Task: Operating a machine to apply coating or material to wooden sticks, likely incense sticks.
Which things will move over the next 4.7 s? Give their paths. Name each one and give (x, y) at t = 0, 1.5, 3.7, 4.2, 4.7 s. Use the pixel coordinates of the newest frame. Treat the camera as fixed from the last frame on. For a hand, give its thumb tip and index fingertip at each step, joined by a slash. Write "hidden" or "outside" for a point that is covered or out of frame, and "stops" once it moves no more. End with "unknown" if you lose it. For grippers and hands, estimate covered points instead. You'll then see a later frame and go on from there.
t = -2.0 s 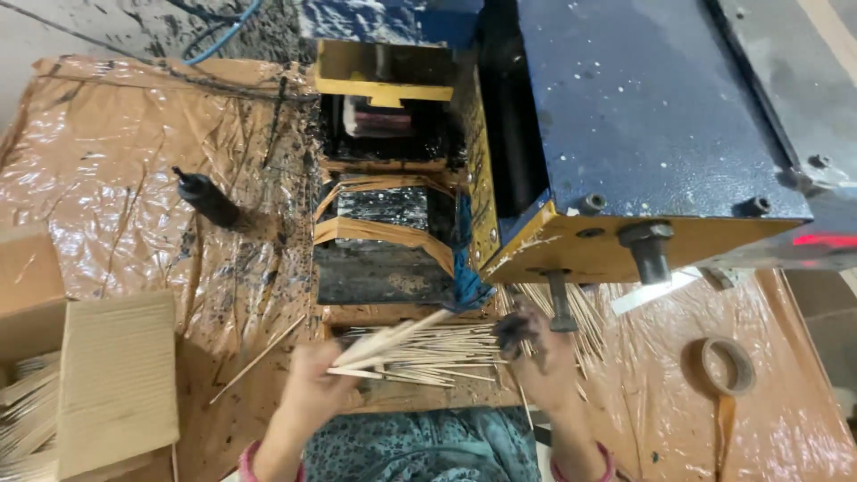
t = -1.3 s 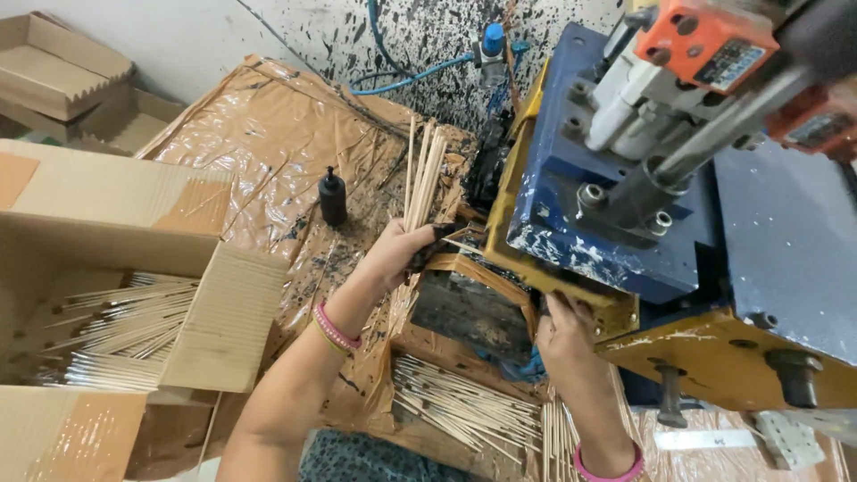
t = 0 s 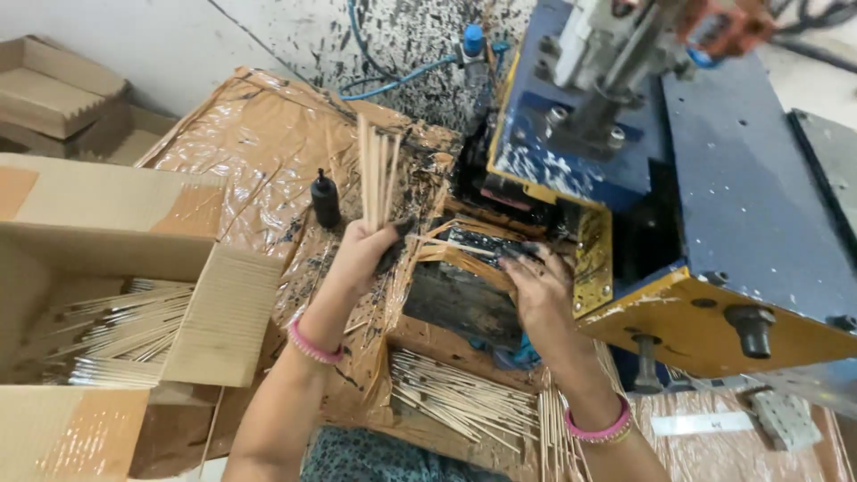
small bunch of thin wooden brush sticks: (376, 185) (374, 196) hidden (314, 333) (352, 393)
right hand: (517, 281)/(504, 264) (525, 298)/(512, 274) (716, 434)/(769, 414) (725, 455)/(786, 413) (577, 479)/(612, 430)

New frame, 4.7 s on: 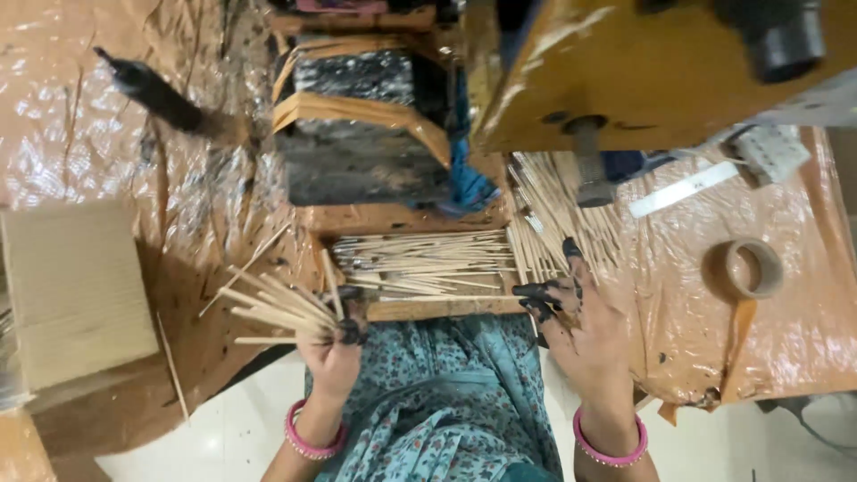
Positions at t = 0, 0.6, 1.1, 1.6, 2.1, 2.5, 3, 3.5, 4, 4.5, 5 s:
small bunch of thin wooden brush sticks: (284, 308) (304, 309) (304, 309) (268, 286) (266, 257) (291, 272) (318, 277) (342, 281) (364, 285) (365, 286) (371, 284)
single wooden brush stick: (442, 297) (432, 307) (430, 306) (362, 274) hidden hidden hidden hidden hidden hidden hidden
left hand: (341, 319)/(339, 295) (351, 317)/(353, 319) (349, 317)/(352, 318) (325, 289)/(329, 300) (312, 276)/(305, 275) (313, 280)/(306, 274) (351, 285)/(339, 290) (342, 284)/(332, 285) (351, 282)/(339, 281) (353, 280)/(340, 279) (357, 285)/(347, 281)
right hand: (543, 314)/(573, 256) (519, 318)/(532, 265) (515, 316)/(522, 264) (539, 301)/(552, 258) (597, 295)/(605, 264) (598, 288)/(606, 261) (599, 291)/(609, 263) (606, 290)/(612, 263) (616, 301)/(630, 279) (626, 298)/(640, 277) (534, 272)/(584, 211)

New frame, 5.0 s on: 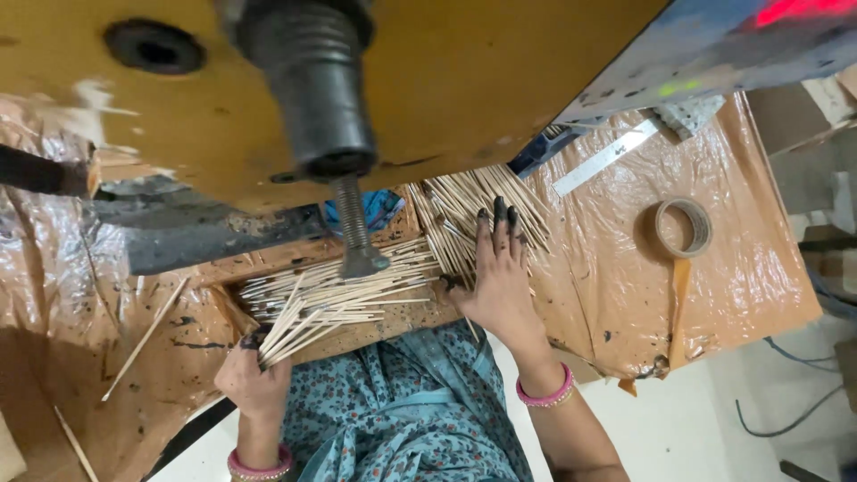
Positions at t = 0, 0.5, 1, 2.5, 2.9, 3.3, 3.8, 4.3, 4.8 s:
small bunch of thin wooden brush sticks: (292, 329) (295, 330) (187, 319) outside (152, 475) outside (98, 404) (128, 302) (99, 362)
large bundle of wooden brush sticks: (479, 221) (482, 214) (471, 209) (484, 162) (464, 159) (459, 167) (465, 184) (476, 199) (455, 196)
left hand: (275, 334)/(265, 332) (277, 342)/(268, 335) (194, 371)/(183, 375) outside outside/(90, 464) outside/(107, 479) (133, 382)/(126, 374) (133, 378)/(127, 377) (438, 326)/(433, 284)
right hand: (451, 287)/(488, 218) (449, 251)/(500, 182) (450, 228)/(478, 213) (472, 173)/(479, 179) (493, 252)/(466, 210) (453, 225)/(485, 222) (458, 243)/(502, 194) (464, 232)/(498, 200) (453, 225)/(491, 178)

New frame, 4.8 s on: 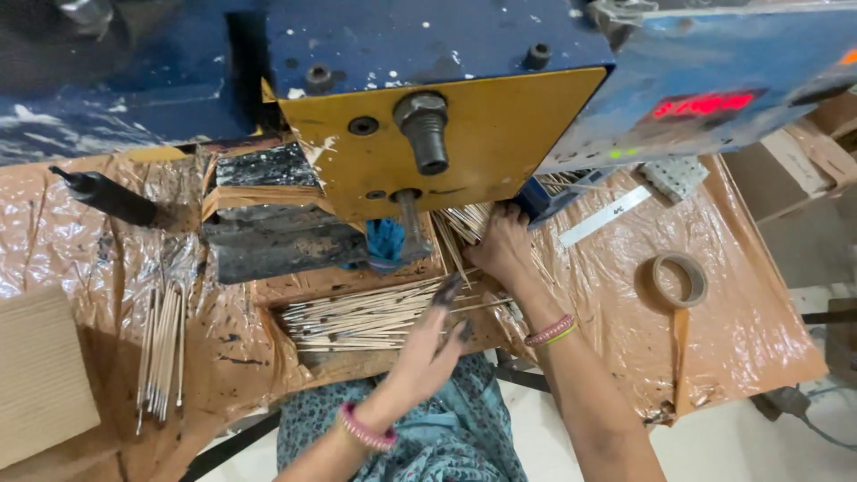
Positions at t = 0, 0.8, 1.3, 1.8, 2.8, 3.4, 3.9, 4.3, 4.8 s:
large bundle of wooden brush sticks: (469, 228) (481, 237) (510, 270) (512, 288) (510, 287) (506, 241) (515, 243) (524, 248) (530, 250)
left hand: (457, 328)/(452, 291) (479, 212)/(452, 207) (492, 203)/(469, 198) (490, 217)/(482, 215) (469, 245)/(473, 253) (492, 219)/(484, 202) (472, 189)/(466, 182) (476, 194)/(476, 192) (500, 205)/(497, 201)
right hand: (467, 251)/(500, 211) (476, 241)/(500, 209) (471, 237)/(464, 219) (469, 250)/(464, 227) (468, 255)/(459, 235) (539, 334)/(520, 310) (549, 341)/(525, 319) (477, 228)/(455, 216) (490, 219)/(466, 214)

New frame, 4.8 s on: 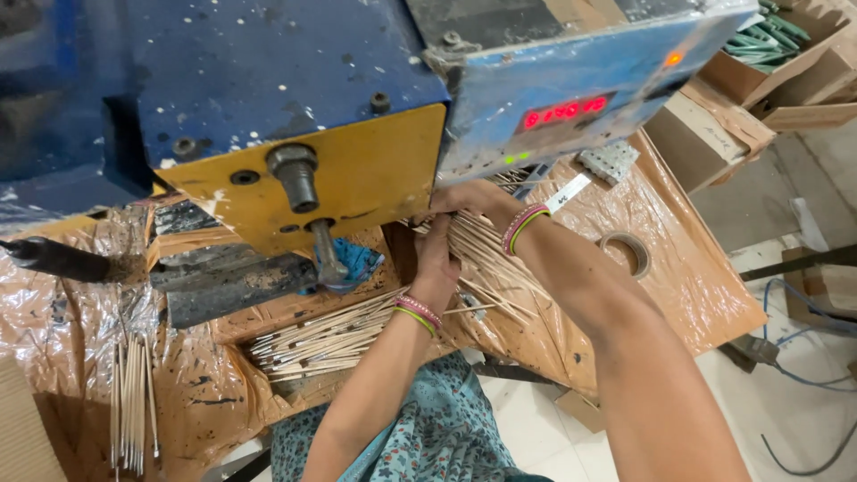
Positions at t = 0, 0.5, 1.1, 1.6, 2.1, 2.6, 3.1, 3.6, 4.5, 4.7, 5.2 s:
large bundle of wooden brush sticks: (479, 252) (498, 225) (630, 205) (647, 243) (629, 250) (593, 188) hidden hidden (499, 173) stops
few loose wooden brush sticks: (495, 300) (495, 300) (495, 300) (495, 300) (495, 300) (495, 300) (495, 300) (495, 300) (495, 300) (452, 308) (454, 261)
left hand: (444, 214)/(441, 211) (516, 230)/(497, 212) (648, 265)/(639, 227) (616, 286)/(604, 240) (612, 289)/(608, 240) (628, 206)/(584, 186) (539, 136)/(525, 125) (493, 215)/(484, 200) (421, 370)/(425, 351) (441, 373)/(440, 356) (438, 372)/(437, 352)
right hand: (435, 229)/(414, 228) (491, 235)/(494, 185) (610, 264)/(623, 205) (606, 266)/(633, 228) (594, 282)/(602, 249) (589, 204)/(587, 177) (532, 112)/(522, 91) (469, 123)/(467, 108) (496, 243)/(501, 209) (490, 319)/(477, 289) (514, 292)/(496, 276)

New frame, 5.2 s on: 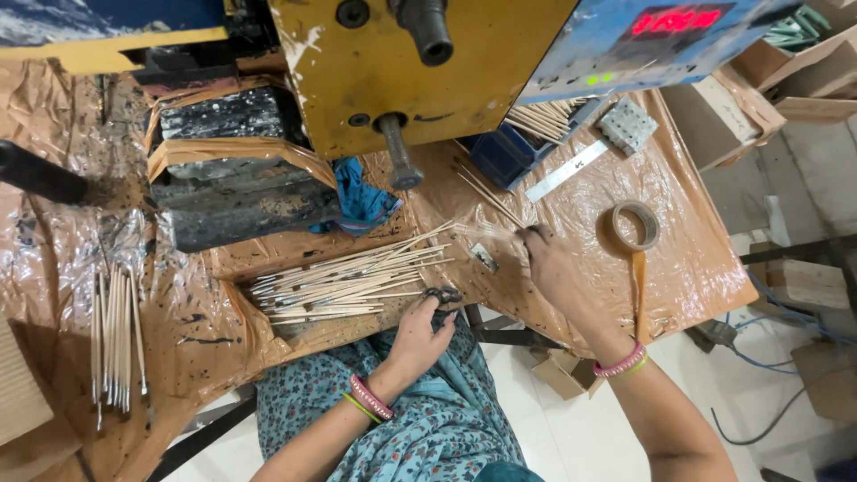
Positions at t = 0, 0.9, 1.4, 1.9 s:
right hand: (534, 248)/(516, 232) (496, 106)/(491, 82) (497, 107)/(497, 82) (577, 111)/(591, 82)

